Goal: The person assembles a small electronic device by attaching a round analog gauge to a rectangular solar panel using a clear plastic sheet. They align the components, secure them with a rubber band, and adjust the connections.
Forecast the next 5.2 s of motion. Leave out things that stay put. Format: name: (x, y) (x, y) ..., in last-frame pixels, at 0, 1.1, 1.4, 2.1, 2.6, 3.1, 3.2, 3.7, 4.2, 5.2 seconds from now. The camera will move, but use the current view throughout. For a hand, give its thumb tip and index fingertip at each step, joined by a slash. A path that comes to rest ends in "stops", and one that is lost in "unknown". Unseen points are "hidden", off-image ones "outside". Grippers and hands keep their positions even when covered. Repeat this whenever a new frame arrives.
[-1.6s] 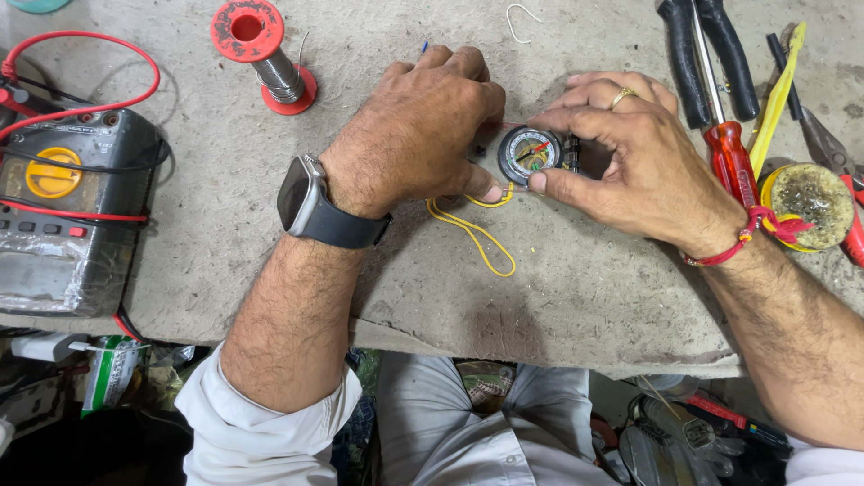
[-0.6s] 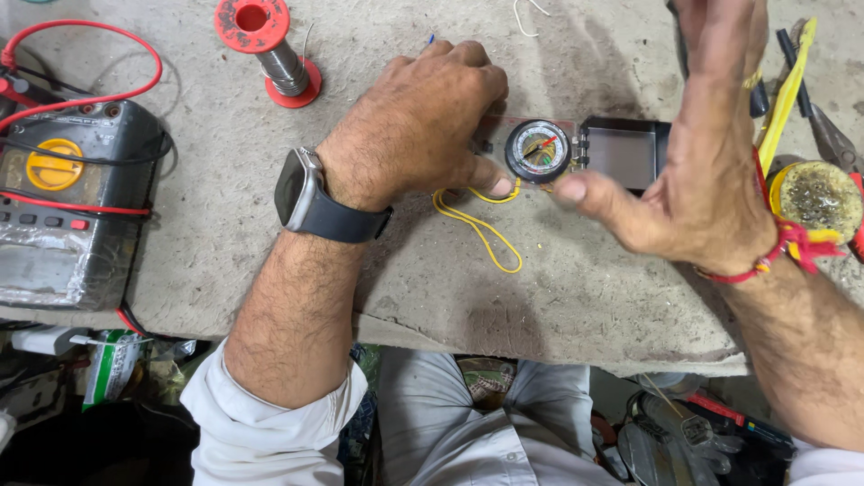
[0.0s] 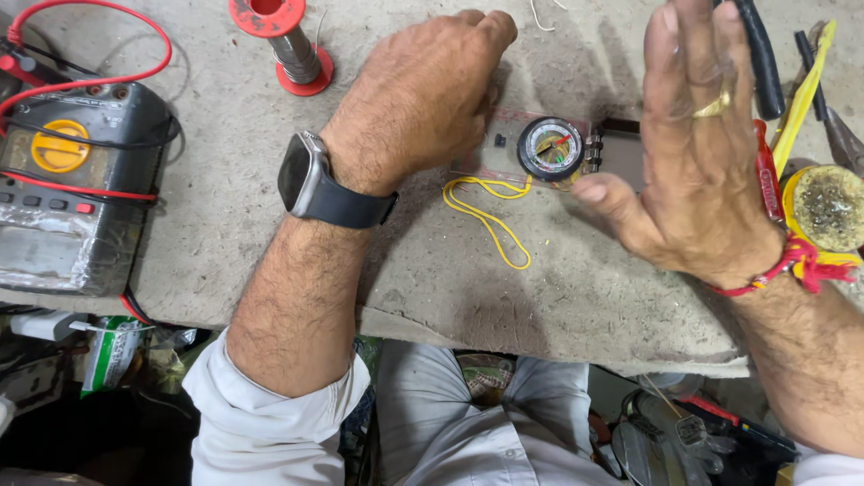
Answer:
baseplate compass with black lid and yellow cord: (551, 149) (561, 118) (560, 117) (570, 93) (557, 116) (542, 133) stops
left hand: (476, 89)/(481, 53) (472, 87)/(474, 63) (473, 91)/(475, 66) (473, 86)/(477, 58) (482, 68)/(479, 37) (470, 83)/(471, 53) (470, 82)/(471, 52) (465, 85)/(469, 56) (464, 87)/(468, 56) (462, 99)/(468, 63)
right hand: (550, 197)/(601, 49) (550, 164)/(571, 70) (549, 165)/(568, 79) (522, 163)/(546, 102) (537, 158)/(561, 90) (529, 183)/(547, 111) (528, 183)/(546, 110) (523, 181)/(543, 107) (521, 181)/(539, 108) (520, 183)/(550, 86)

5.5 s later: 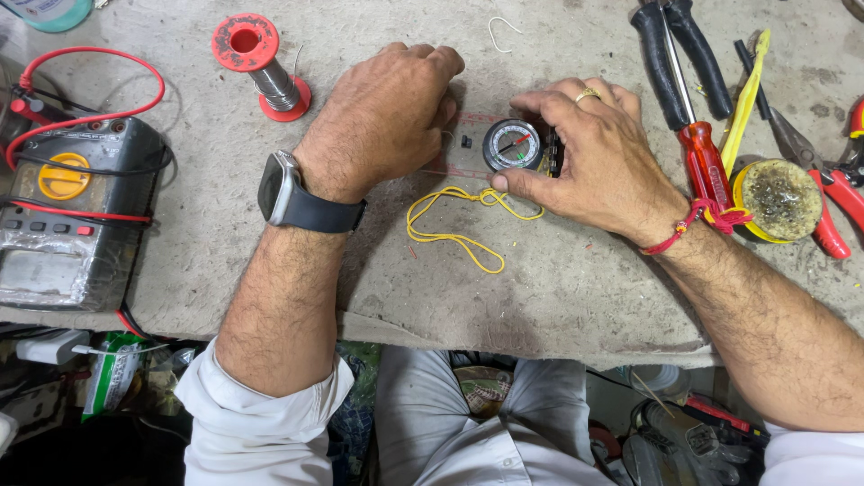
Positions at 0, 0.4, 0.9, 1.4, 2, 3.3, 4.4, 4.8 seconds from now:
left hand: (436, 120)/(442, 86) (468, 153)/(455, 100) (462, 186)/(448, 135) (466, 194)/(448, 139) (465, 193)/(446, 141) (466, 191)/(450, 139) stops
right hand: (497, 193)/(518, 109) (499, 187)/(535, 118) (501, 183)/(529, 124) (510, 184)/(522, 125) (508, 182)/(518, 125) (512, 175)/(533, 122) (511, 176)/(526, 124) (516, 175)/(517, 125)

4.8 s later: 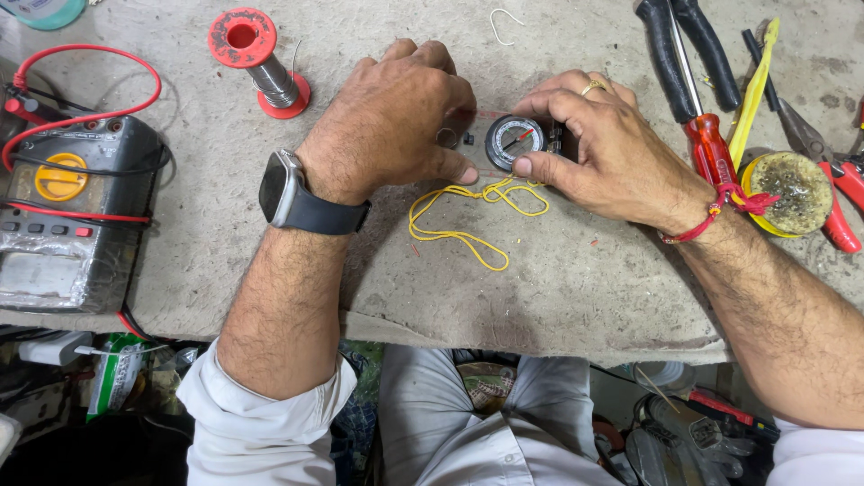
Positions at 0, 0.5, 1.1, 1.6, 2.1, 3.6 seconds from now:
baseplate compass with black lid and yellow cord: (514, 142) (515, 141) (514, 142) (515, 142) (515, 141) (508, 164)
left hand: (470, 188)/(454, 131) (469, 188)/(454, 132) (468, 188)/(452, 131) (466, 187)/(453, 131) (469, 192)/(448, 129) (459, 93)/(456, 49)
right hand: (519, 170)/(519, 119) (519, 172)/(516, 119) (517, 172)/(522, 118) (516, 175)/(523, 118) (512, 188)/(519, 108) (505, 184)/(517, 115)

